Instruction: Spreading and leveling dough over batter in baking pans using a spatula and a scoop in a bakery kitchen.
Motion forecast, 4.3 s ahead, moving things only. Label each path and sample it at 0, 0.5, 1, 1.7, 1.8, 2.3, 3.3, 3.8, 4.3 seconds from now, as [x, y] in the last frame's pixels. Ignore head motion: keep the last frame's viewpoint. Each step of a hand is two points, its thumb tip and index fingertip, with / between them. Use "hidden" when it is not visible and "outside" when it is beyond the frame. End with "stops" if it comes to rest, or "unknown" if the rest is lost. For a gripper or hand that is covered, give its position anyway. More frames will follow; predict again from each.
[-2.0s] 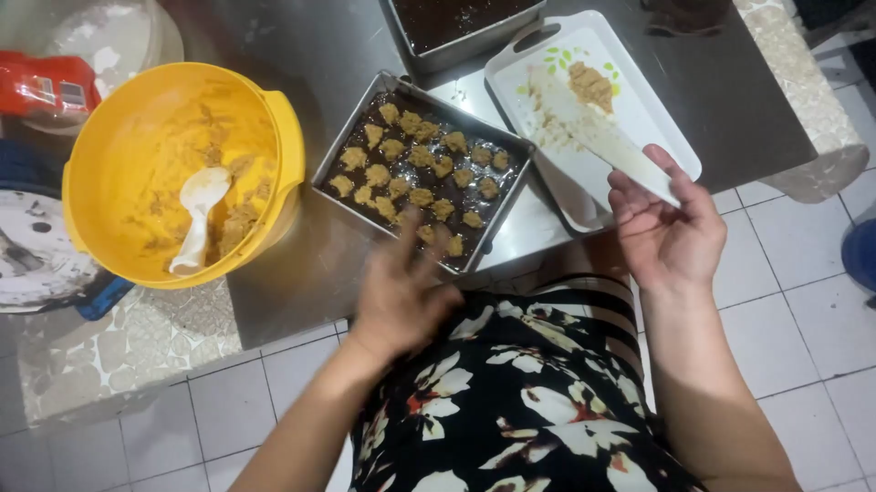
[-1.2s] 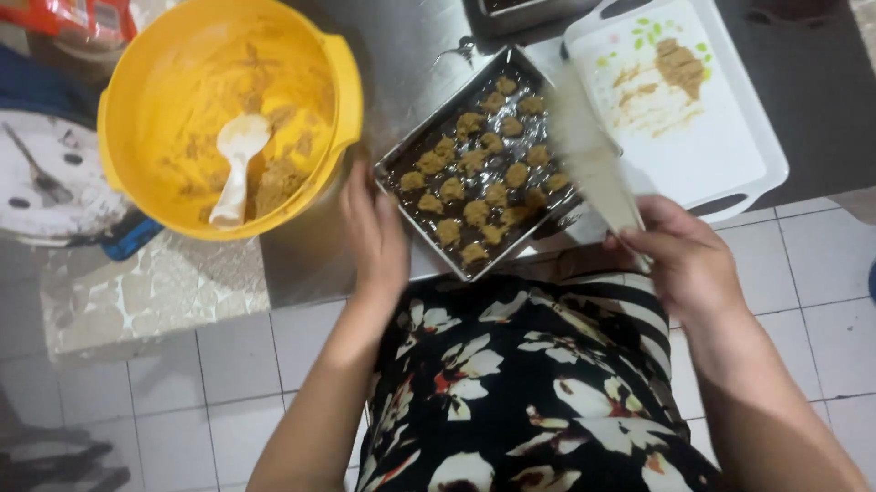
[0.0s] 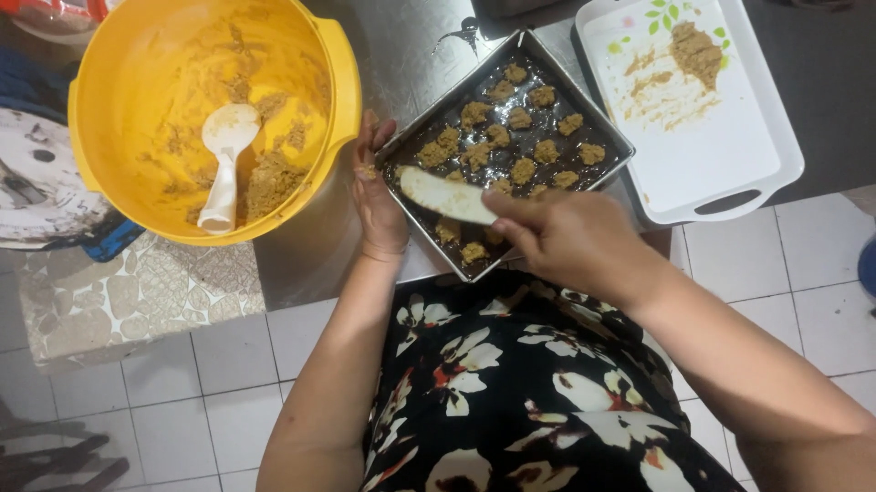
white plastic spatula: [472, 205] [488, 187] [501, 183] [521, 163] [525, 144] [536, 161] [587, 113] [596, 146] [585, 161]
left hand: [348, 172]/[365, 115] [349, 174]/[366, 112] [351, 171]/[368, 114] [349, 172]/[365, 116] [350, 170]/[365, 116] [349, 173]/[366, 117] [350, 172]/[369, 119] [352, 170]/[371, 118] [441, 132]/[399, 97]
right hand: [493, 229]/[478, 210] [519, 212]/[503, 191] [520, 212]/[508, 190] [542, 193]/[534, 170] [553, 181]/[545, 156] [557, 187]/[552, 161] [608, 159]/[598, 127] [609, 187]/[614, 172] [614, 197]/[605, 175]

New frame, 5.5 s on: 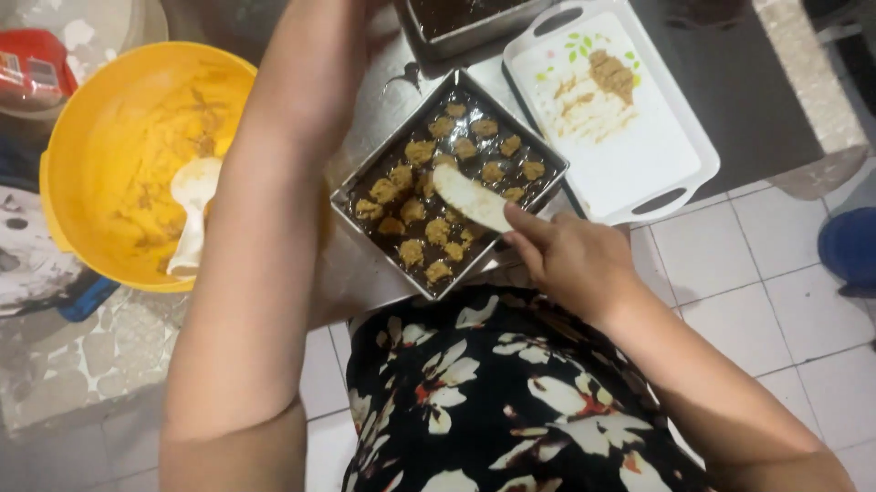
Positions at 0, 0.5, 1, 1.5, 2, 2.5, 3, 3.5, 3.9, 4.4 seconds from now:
white plastic spatula: [491, 210] [478, 207] [470, 214] [442, 252] [449, 241] [541, 165] [490, 154] [485, 203] [455, 222] [439, 229]
left hand: outside [291, 77]/[349, 32] [341, 125]/[384, 86] [344, 124]/[370, 94] [365, 139]/[353, 111] [442, 272]/[361, 200] [453, 245]/[390, 189] [350, 197]/[344, 139] [346, 210]/[347, 143] [351, 211]/[351, 142]
right hand: [510, 234]/[504, 214] [506, 236]/[499, 209] [504, 242]/[493, 215] [469, 277]/[458, 250] [484, 260]/[468, 242] [568, 212]/[556, 199] [517, 177]/[517, 144] [515, 230]/[508, 209] [483, 247]/[472, 226] [463, 253]/[452, 231]

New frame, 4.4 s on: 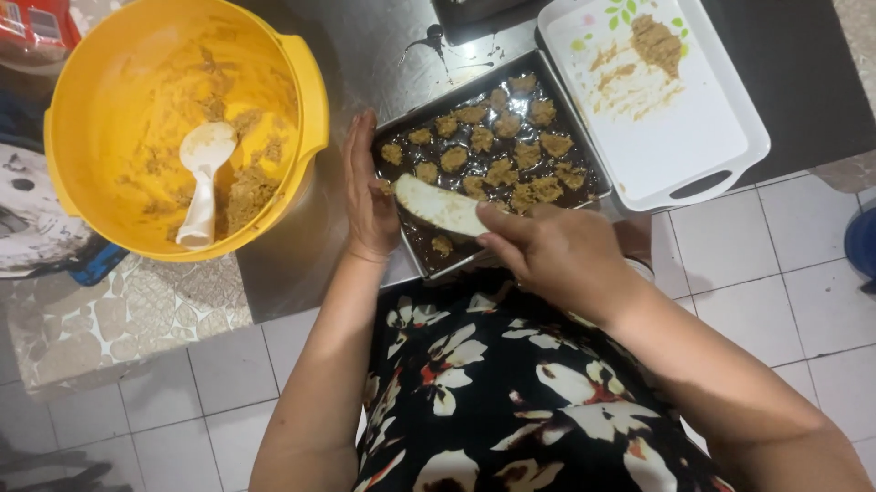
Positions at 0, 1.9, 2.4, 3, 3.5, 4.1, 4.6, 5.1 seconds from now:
white plastic spatula: [461, 215] hidden [512, 175] [507, 157] [540, 186] [557, 176] [550, 137] [567, 139]
left hand: [369, 193]/[370, 118] [340, 158]/[350, 109] [344, 168]/[362, 112] stops
right hand: [486, 241]/[474, 216] outside [543, 202]/[530, 179] [525, 193]/[517, 168] [567, 216]/[562, 194] [580, 208]/[577, 184] [568, 178]/[564, 154] [577, 172]/[578, 150]

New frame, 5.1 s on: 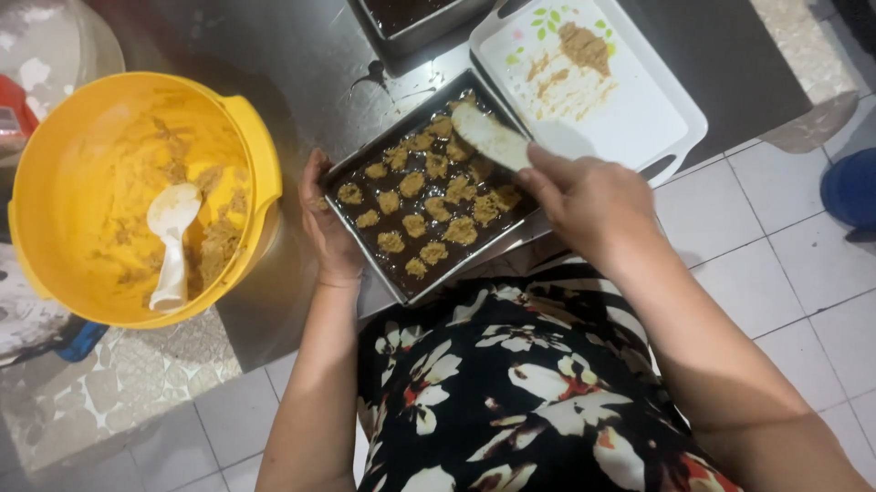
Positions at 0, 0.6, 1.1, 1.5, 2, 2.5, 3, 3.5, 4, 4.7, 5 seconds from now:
white plastic spatula: [509, 148] [505, 148] [528, 156] [526, 174] [529, 172] [569, 149] [499, 144] [624, 224] [505, 191] [455, 178] [499, 205]
left hand: [300, 208]/[313, 153] [298, 209]/[315, 154] [300, 206]/[315, 153] [299, 207]/[315, 154] [359, 194]/[335, 155] [387, 216]/[333, 179] [388, 221]/[348, 167] [385, 223]/[349, 170] stops
right hand: [523, 177]/[524, 155] [521, 183]/[522, 161] [549, 198]/[549, 173] [545, 210]/[546, 186] [549, 218]/[548, 190] [582, 234]/[586, 172] [512, 152]/[506, 142] [658, 245]/[636, 229] [503, 195]/[491, 180] [465, 195]/[451, 175] [516, 223]/[501, 207]

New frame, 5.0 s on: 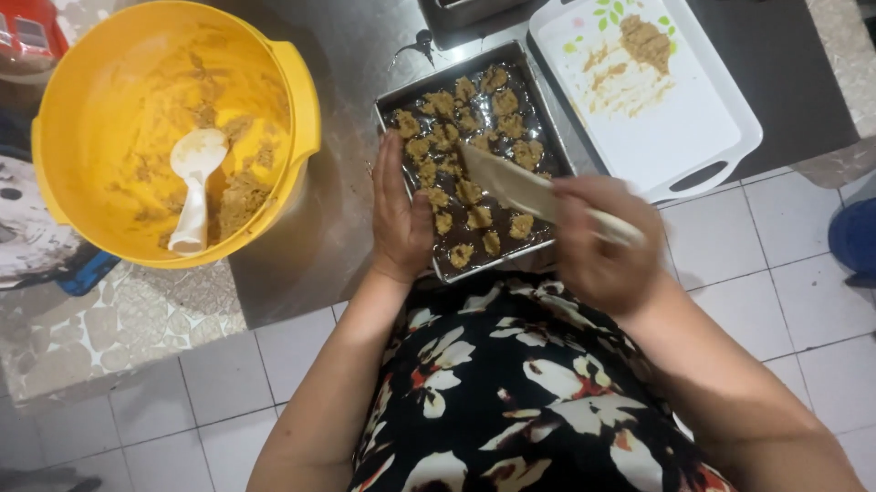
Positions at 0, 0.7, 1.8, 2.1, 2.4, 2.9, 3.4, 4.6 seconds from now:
square metal pan of batter topped with dough lumps: [479, 161] [481, 162] [486, 169] [485, 171] [491, 164] [492, 173] [495, 164] [495, 164]
white plastic spatula: [541, 197] [523, 249] [670, 98] [663, 116] [656, 122] stops
dark brown cloth: hidden hidden hidden outside outside outside [806, 9] outside
left hand: [419, 202]/[397, 142] [405, 212]/[389, 140] [418, 189]/[392, 142] [422, 192]/[395, 141] [415, 194]/[398, 139] [446, 172]/[424, 117] [612, 6]/[661, 20] outside
right hand: [560, 216]/[546, 198] [537, 265]/[523, 238] [750, 87]/[726, 95] [774, 120]/[727, 118] [758, 142]/[743, 138] [784, 9]/outside [822, 15]/[835, 18] outside

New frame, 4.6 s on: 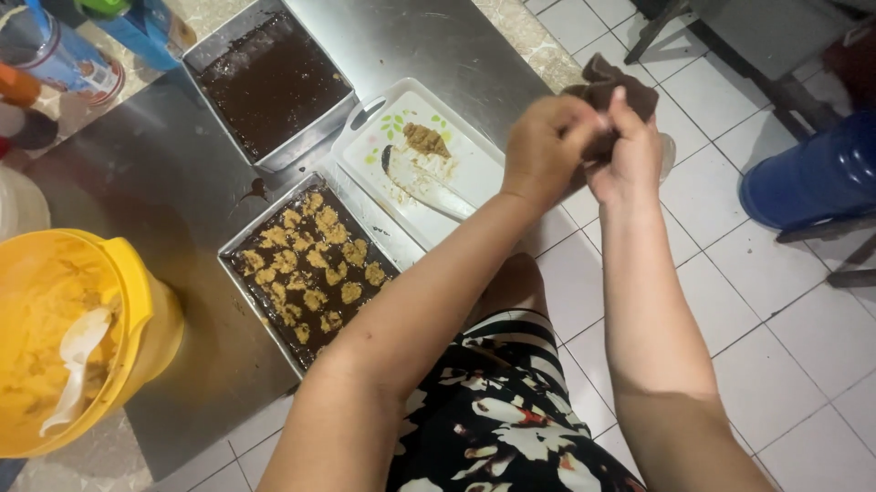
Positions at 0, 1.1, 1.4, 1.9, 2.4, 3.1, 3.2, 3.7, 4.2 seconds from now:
square metal pan of batter topped with dough lumps: [312, 273] [316, 276] [327, 282] [457, 124] [422, 29] stops
white plastic spatula: [435, 195] [435, 195] [435, 195] [435, 195] [435, 195] [445, 161] [459, 148] [434, 136] [413, 111]
square metal pan of plain chocolate batter: [271, 85] [271, 85] [271, 85] [271, 85] [262, 78] [225, 235] [235, 259] [238, 281] [238, 281]
dark brown cloth: [609, 107] [531, 123] stops
white plastic scoop: [77, 366] [77, 366] [77, 366] [77, 366] [77, 366] [77, 366] [77, 366] [77, 366] [27, 361]
left hand: [595, 119]/[588, 126] [287, 333]/[284, 349] [299, 347]/[291, 369] [276, 215]/[263, 195] [272, 152]/[268, 151] [234, 320]/[229, 316] [245, 347]/[244, 342] [92, 420]/[47, 407] outside
right hand: [617, 90]/[622, 85] [401, 295]/[405, 282] [381, 283]/[403, 291] [517, 109]/[529, 105] [453, 45]/[463, 45] [489, 194]/[495, 185] [498, 185]/[505, 177] [469, 175]/[478, 162] [444, 160]/[449, 158]

